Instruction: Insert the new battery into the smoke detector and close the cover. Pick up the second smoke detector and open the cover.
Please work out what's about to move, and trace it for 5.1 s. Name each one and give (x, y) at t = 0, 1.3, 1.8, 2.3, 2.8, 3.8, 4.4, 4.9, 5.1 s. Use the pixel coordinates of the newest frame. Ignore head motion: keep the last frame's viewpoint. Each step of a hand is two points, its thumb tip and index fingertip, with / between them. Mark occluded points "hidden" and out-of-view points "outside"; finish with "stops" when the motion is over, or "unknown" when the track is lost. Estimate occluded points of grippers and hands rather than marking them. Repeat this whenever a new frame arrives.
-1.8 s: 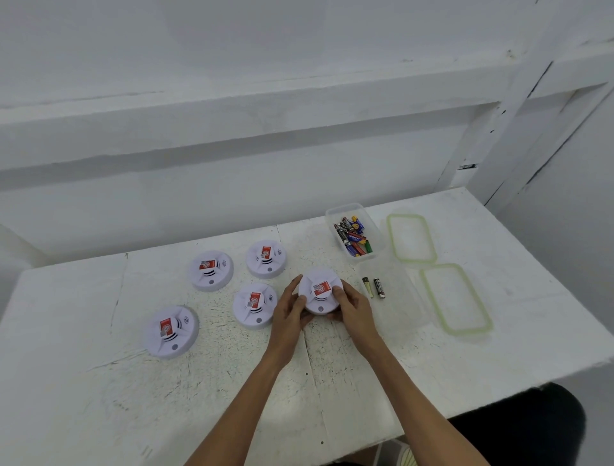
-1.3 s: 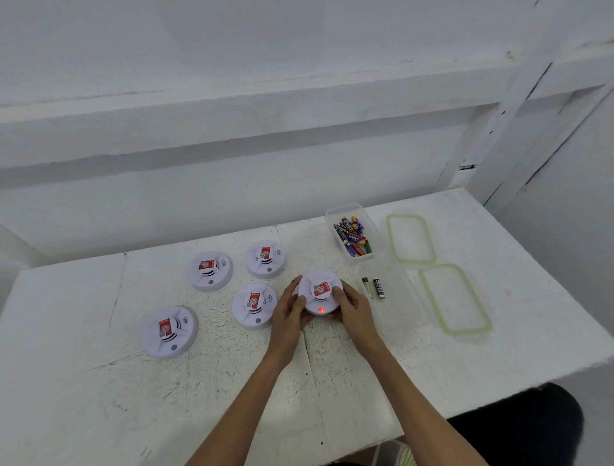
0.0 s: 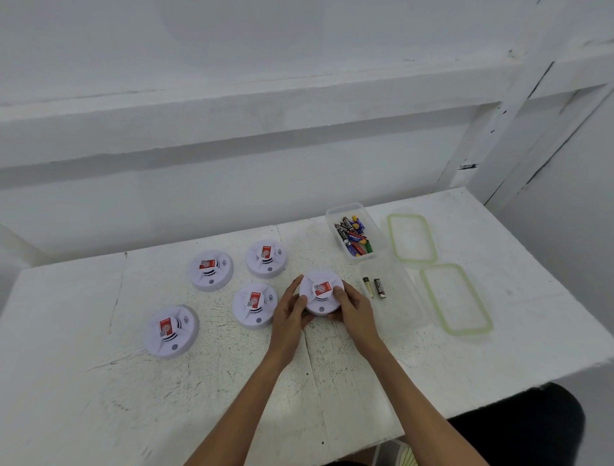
white round smoke detector: (321, 291) (322, 291) (298, 275) (173, 264) (139, 279) (144, 278) stops
white round smoke detector: (210, 270) (210, 270) (210, 270) (210, 270) (210, 270) (208, 269) (217, 255) (287, 244) (307, 260)
left hand: (304, 297)/(301, 279) (305, 297)/(302, 278) (279, 281)/(277, 262) (153, 277)/(149, 265) (120, 297)/(133, 277) (189, 277)/(182, 260) (207, 270)/(199, 250) (270, 254)/(270, 240) (295, 256)/(296, 249)
right hand: (336, 287)/(330, 279) (337, 287)/(329, 279) (314, 268)/(318, 263) (190, 259)/(189, 249) (157, 284)/(158, 289) (219, 278)/(225, 254) (232, 267)/(233, 241) (294, 251)/(303, 234) (313, 258)/(327, 245)

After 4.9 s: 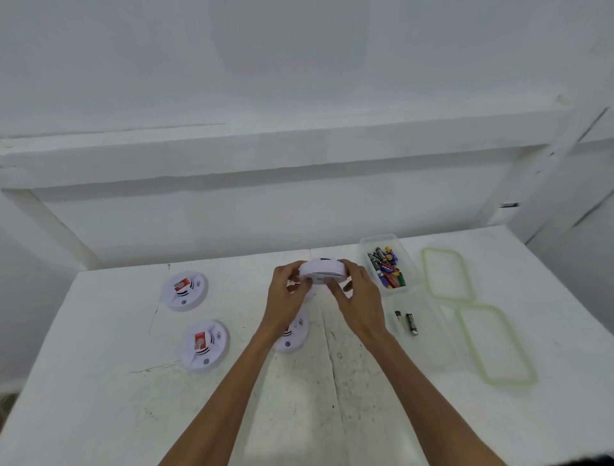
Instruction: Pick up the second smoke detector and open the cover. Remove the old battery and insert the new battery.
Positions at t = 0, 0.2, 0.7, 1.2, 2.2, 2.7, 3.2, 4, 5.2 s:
white round smoke detector: (322, 271) (340, 288) (348, 312) (348, 314) (336, 320) (330, 330) (333, 332) (335, 334) (344, 323)
white smoke detector back cover: hidden (341, 286) (349, 310) (349, 312) (356, 303) stops
blue and yellow battery: hidden hidden hidden hidden (331, 304) (328, 315) (331, 317) (331, 318) (343, 307)
blue and yellow battery: hidden hidden hidden hidden (334, 310) (329, 322) (333, 324) hidden (340, 314)
left hand: (305, 279)/(306, 265) (329, 283)/(330, 276) (332, 294)/(342, 296) (332, 296)/(341, 290) (334, 315)/(333, 306) (325, 328)/(317, 309) (326, 328)/(322, 310) (314, 327)/(324, 311) (323, 320)/(333, 309)
right hand: (329, 278)/(339, 262) (348, 287)/(362, 275) (345, 311)/(367, 298) (337, 319)/(360, 305) (357, 300)/(368, 288) (364, 310)/(363, 291) (355, 305)/(353, 304) (321, 321)/(330, 310) (341, 302)/(340, 294)

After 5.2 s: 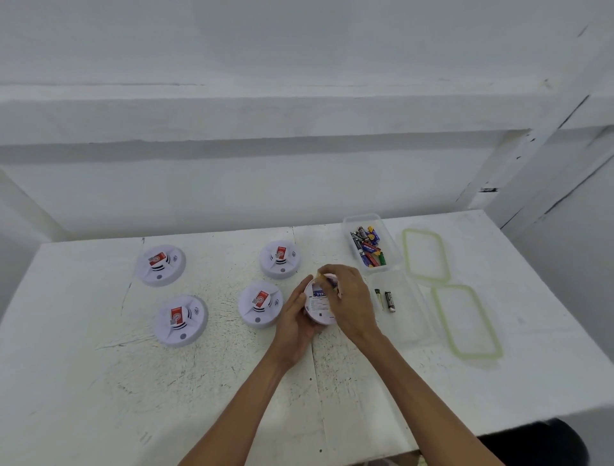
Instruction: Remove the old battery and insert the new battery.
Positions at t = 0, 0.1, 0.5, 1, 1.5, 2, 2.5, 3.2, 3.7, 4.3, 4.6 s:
white round smoke detector: (324, 300) (331, 300) (339, 304) stops
blue and yellow battery: (324, 283) (341, 272) (395, 285) (385, 294) (383, 293) (387, 298) stops
blue and yellow battery: (320, 291) (329, 292) (338, 297) (336, 296) (335, 296) (335, 297) (335, 297) (334, 296) (334, 294) (390, 283) (381, 291)
left hand: (303, 297)/(314, 286) (309, 297)/(318, 286) (318, 299)/(324, 286) stops
right hand: (322, 278)/(322, 270) (338, 272)/(339, 266) (393, 290)/(396, 282) (385, 296)/(389, 298) (390, 287)/(387, 288) (329, 296)/(340, 291) (331, 291)/(345, 284) (336, 292)/(346, 289) (342, 291)/(341, 285) (396, 284)/(396, 283) (383, 296)/(385, 295)

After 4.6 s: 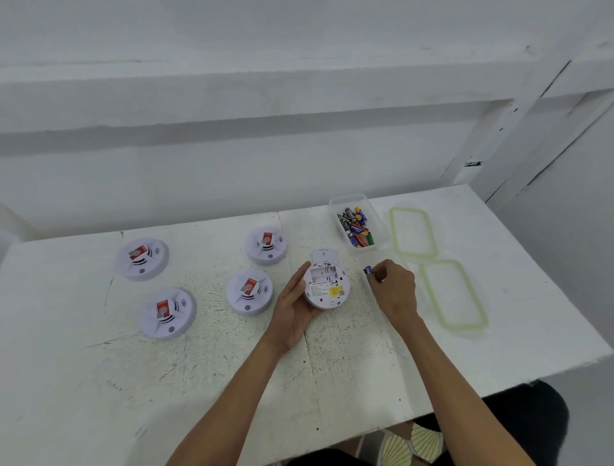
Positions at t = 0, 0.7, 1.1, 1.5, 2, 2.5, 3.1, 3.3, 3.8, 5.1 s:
blue and yellow battery: (369, 271) hidden hidden hidden hidden (386, 281) stops
red battery: hidden hidden hidden hidden hidden hidden hidden (355, 220) (332, 255) hidden
right hand: (372, 275)/(374, 275) (373, 236)/(372, 234) (360, 234)/(362, 250) (357, 230)/(367, 253) (348, 227)/(361, 250) (358, 239)/(358, 239) (355, 234)/(355, 228) (361, 223)/(355, 223) (326, 251)/(329, 253) (312, 266)/(314, 264)

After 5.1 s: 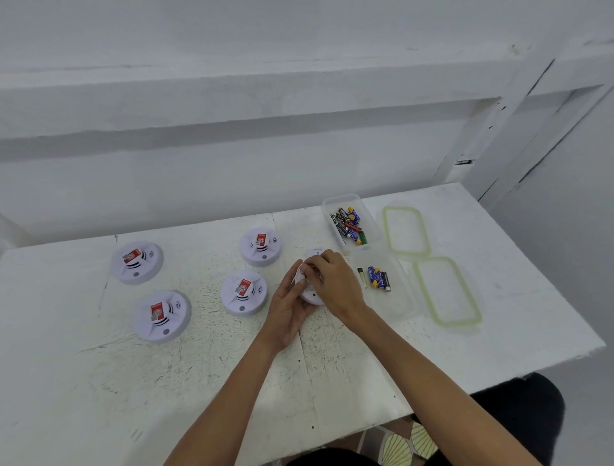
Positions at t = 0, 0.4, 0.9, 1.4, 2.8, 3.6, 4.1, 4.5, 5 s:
blue and yellow battery: hidden hidden hidden hidden hidden (350, 221) (329, 249) (311, 274) (308, 274)
right hand: (305, 266)/(308, 263) (305, 263)/(319, 252) (301, 266)/(310, 255) (306, 265)/(305, 256) (346, 237)/(341, 232) (343, 223)/(351, 229) (315, 240)/(327, 245) (316, 253)/(330, 257) (317, 267)/(320, 273)

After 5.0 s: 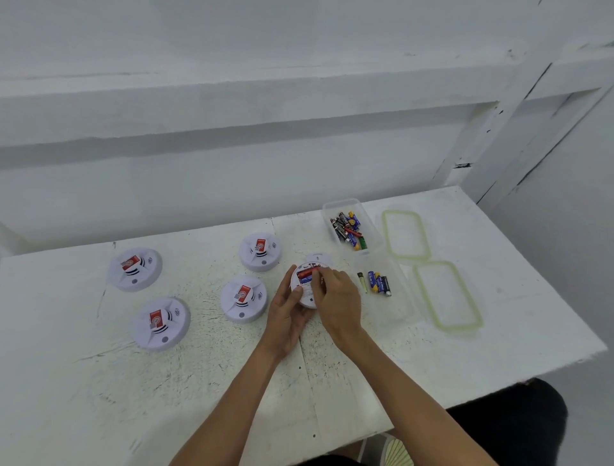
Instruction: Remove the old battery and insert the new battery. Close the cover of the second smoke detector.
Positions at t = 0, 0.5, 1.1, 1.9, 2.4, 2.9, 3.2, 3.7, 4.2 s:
white round smoke detector: (312, 285) (315, 288) (296, 295) (297, 297) (299, 298) (302, 285) stops
white smoke detector back cover: (318, 261) (318, 261) (315, 263) (316, 267) (316, 269) (322, 252) (326, 251) (304, 278) (302, 278)
red battery: (307, 273) (312, 273) (290, 282) (291, 283) (293, 283) (297, 272) (298, 272) (295, 272) hidden
blue and yellow battery: (308, 280) (313, 280) (292, 288) (294, 290) (295, 290) (299, 278) (300, 278) hidden hidden
left hand: (302, 291)/(299, 271) (302, 293)/(298, 271) (286, 301)/(279, 281) (287, 304)/(278, 282) (287, 304)/(280, 281) (288, 290)/(285, 272) (291, 291)/(286, 272) (291, 285)/(288, 268) (292, 285)/(289, 269)
right hand: (317, 273)/(320, 278) (331, 274)/(326, 266) (305, 266)/(320, 258) (309, 274)/(325, 253) (316, 266)/(324, 256) (334, 242)/(331, 242) (341, 242)/(338, 236) (318, 268)/(320, 259) (313, 269)/(318, 257)

